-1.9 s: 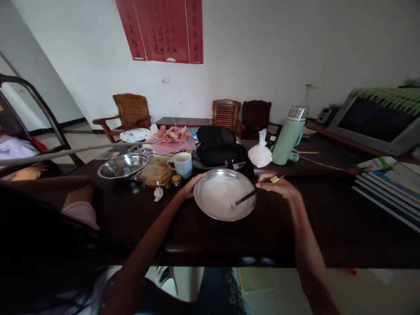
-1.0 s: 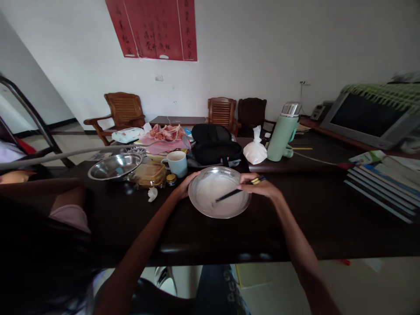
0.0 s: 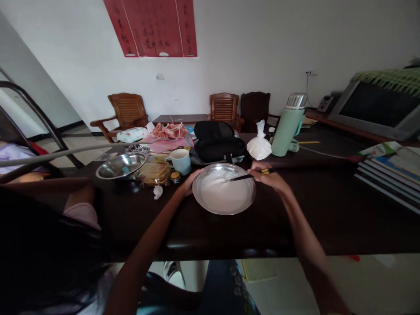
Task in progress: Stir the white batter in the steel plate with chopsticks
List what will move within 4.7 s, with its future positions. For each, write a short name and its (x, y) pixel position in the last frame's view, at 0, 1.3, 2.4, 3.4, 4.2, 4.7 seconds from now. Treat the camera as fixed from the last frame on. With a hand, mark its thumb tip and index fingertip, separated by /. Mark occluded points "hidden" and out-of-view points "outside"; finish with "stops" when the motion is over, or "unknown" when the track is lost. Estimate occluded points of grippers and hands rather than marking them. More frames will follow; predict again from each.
pair of black chopsticks with gold bands: (249, 176) (251, 177) (240, 188) (251, 177) (253, 176) (259, 182)
right hand: (247, 173)/(254, 179) (248, 173)/(253, 178) (243, 183)/(246, 186) (247, 174)/(253, 180) (249, 175)/(253, 181) (250, 177)/(254, 183)

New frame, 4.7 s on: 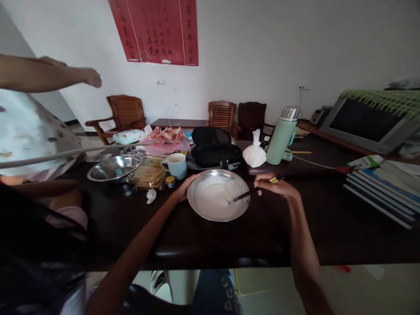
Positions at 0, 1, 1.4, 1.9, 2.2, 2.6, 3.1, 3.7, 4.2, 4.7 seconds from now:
pair of black chopsticks with gold bands: (255, 190) (242, 183) (244, 181) (258, 188) (255, 182) (251, 183) (257, 190) (241, 185) (259, 188) (246, 196)
right hand: (246, 184)/(250, 191) (242, 182)/(244, 187) (243, 182)/(247, 189) (247, 185)/(251, 191) (248, 183)/(252, 188) (247, 183)/(250, 190) (247, 187)/(251, 194) (242, 186)/(244, 192) (248, 185)/(251, 193) (244, 192)/(247, 199)

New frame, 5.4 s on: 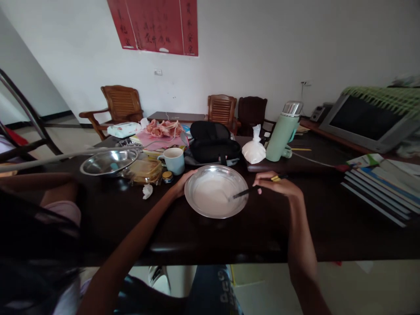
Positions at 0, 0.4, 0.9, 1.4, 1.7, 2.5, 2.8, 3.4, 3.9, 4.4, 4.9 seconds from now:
pair of black chopsticks with gold bands: (256, 187) (255, 185) (239, 192) (237, 185) (235, 191) (235, 190) (253, 191) (251, 179) (247, 191) (233, 188) (251, 181)
right hand: (245, 183)/(249, 191) (247, 180)/(248, 188) (240, 186)/(240, 192) (240, 182)/(239, 187) (240, 186)/(239, 191) (240, 183)/(240, 189) (245, 183)/(245, 191) (246, 177)/(246, 184) (241, 183)/(244, 191) (239, 184)/(240, 190) (243, 180)/(244, 187)

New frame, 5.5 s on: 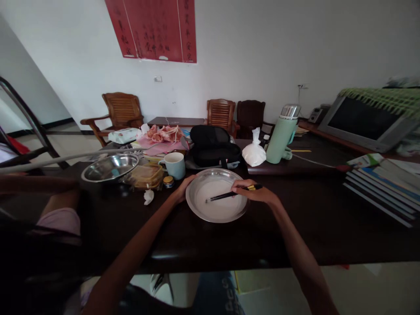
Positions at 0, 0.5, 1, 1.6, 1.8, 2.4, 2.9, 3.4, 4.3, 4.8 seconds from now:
pair of black chopsticks with gold bands: (234, 192) (251, 185) (250, 191) (248, 184) (241, 193) (249, 181) (254, 185) (250, 192) (236, 188) (239, 186)
right hand: (239, 186)/(240, 192) (244, 183)/(245, 189) (245, 184)/(245, 191) (245, 181)/(245, 187) (242, 187)/(242, 192) (245, 180)/(245, 185) (247, 181)/(247, 188) (246, 185)/(245, 191) (240, 184)/(239, 189) (240, 181)/(239, 186)

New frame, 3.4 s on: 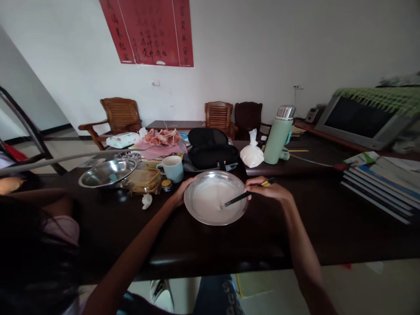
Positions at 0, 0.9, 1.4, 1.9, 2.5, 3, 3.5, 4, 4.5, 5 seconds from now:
pair of black chopsticks with gold bands: (248, 193) (234, 191) (237, 188) (236, 185) (246, 186) (242, 192) (233, 190) (243, 184) (245, 190) (231, 192)
right hand: (243, 187)/(243, 193) (238, 186)/(237, 191) (238, 183)/(237, 188) (237, 181)/(236, 186) (241, 180)/(242, 187) (240, 184)/(241, 192) (238, 183)/(237, 189) (239, 181)/(238, 187) (240, 185)/(239, 190) (237, 186)/(236, 191)

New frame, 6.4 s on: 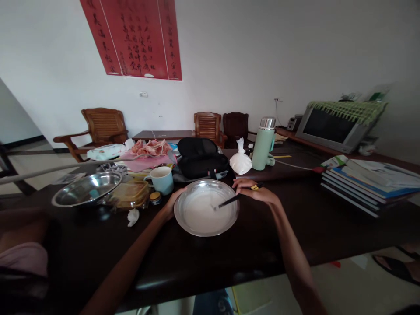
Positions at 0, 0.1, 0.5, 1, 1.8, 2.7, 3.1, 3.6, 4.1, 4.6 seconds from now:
pair of black chopsticks with gold bands: (238, 196) (228, 205) (228, 204) (222, 200) (224, 203) (226, 197) (224, 199) (236, 194) (239, 199) (225, 205)
right hand: (232, 192)/(233, 198) (227, 197)/(227, 203) (227, 197)/(227, 202) (226, 195)/(225, 199) (226, 198)/(225, 202) (229, 192)/(228, 196) (230, 195)/(230, 197) (234, 195)/(238, 196) (236, 199)/(239, 198) (231, 202)/(234, 200)

